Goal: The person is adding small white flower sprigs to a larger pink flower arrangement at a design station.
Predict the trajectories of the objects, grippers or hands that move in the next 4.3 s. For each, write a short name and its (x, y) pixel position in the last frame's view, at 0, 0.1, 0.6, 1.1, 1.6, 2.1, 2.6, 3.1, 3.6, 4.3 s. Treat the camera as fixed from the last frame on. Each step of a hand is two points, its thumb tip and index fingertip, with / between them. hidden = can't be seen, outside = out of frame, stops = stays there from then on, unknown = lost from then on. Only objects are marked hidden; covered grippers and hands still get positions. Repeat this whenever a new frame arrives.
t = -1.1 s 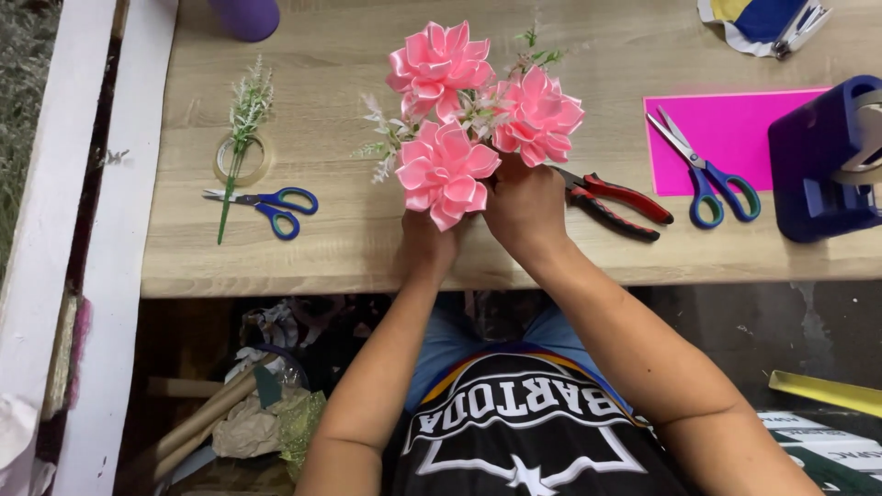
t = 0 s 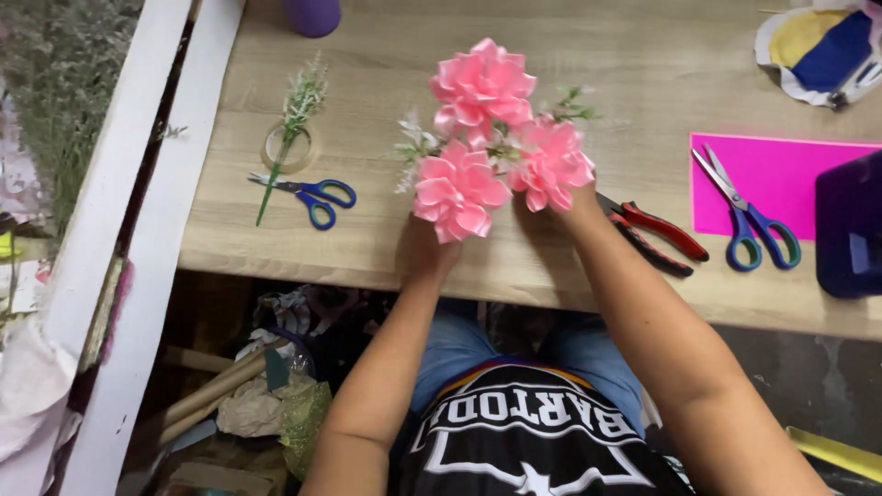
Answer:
pink flower arrangement in a small pot: (492, 143) (492, 142) (459, 112) (471, 112) (474, 111) (472, 113) (474, 113) (486, 117) stops
small white flower sprig: hidden hidden (594, 140) (535, 150) (530, 145) (521, 161) (513, 171) (512, 185) (525, 181) (516, 187)
left hand: (464, 189)/(444, 186) (466, 190)/(446, 188) (471, 193)/(453, 194) (483, 189)/(455, 173) (471, 190)/(449, 177) (480, 187)/(456, 178) (484, 202)/(470, 193) (485, 198)/(465, 185) (489, 207)/(459, 187) (485, 205)/(456, 186)
right hand: (547, 158)/(549, 146) (555, 154)/(553, 143) (525, 194)/(535, 183) (489, 164)/(488, 169) (494, 167)/(495, 171) (495, 175)/(497, 181) (492, 180)/(496, 180) (484, 184)/(498, 188) (494, 180)/(502, 181) (492, 189)/(507, 184)

